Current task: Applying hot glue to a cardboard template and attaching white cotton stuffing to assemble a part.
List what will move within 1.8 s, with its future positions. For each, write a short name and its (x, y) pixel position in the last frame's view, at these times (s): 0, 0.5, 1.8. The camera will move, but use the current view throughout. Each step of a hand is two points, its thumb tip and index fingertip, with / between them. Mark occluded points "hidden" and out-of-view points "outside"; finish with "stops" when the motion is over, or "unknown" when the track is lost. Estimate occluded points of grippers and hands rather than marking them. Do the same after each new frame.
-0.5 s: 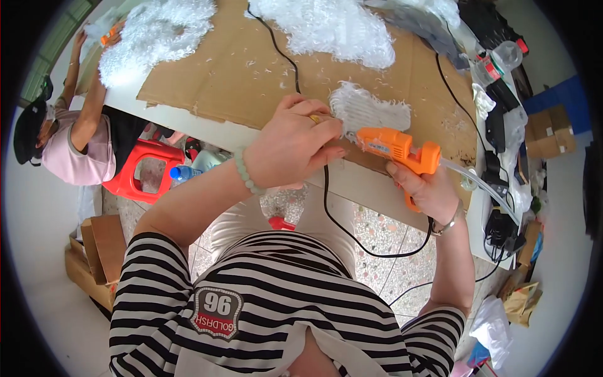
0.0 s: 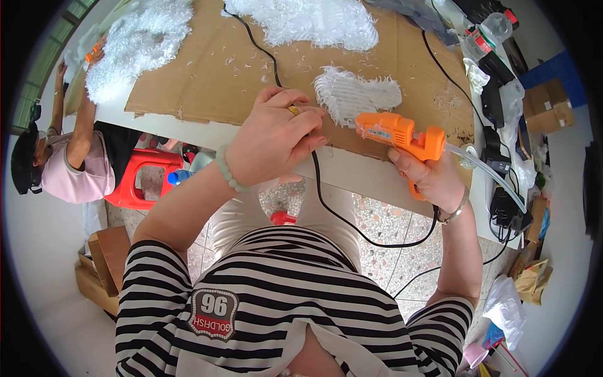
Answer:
orange hot glue gun: (401, 138) (415, 132) (409, 128)
left hand: (319, 139)/(320, 123) (349, 142)/(336, 127) (343, 118)/(344, 105)
right hand: (392, 155)/(399, 155) (411, 144)/(414, 145) (399, 147)/(403, 144)

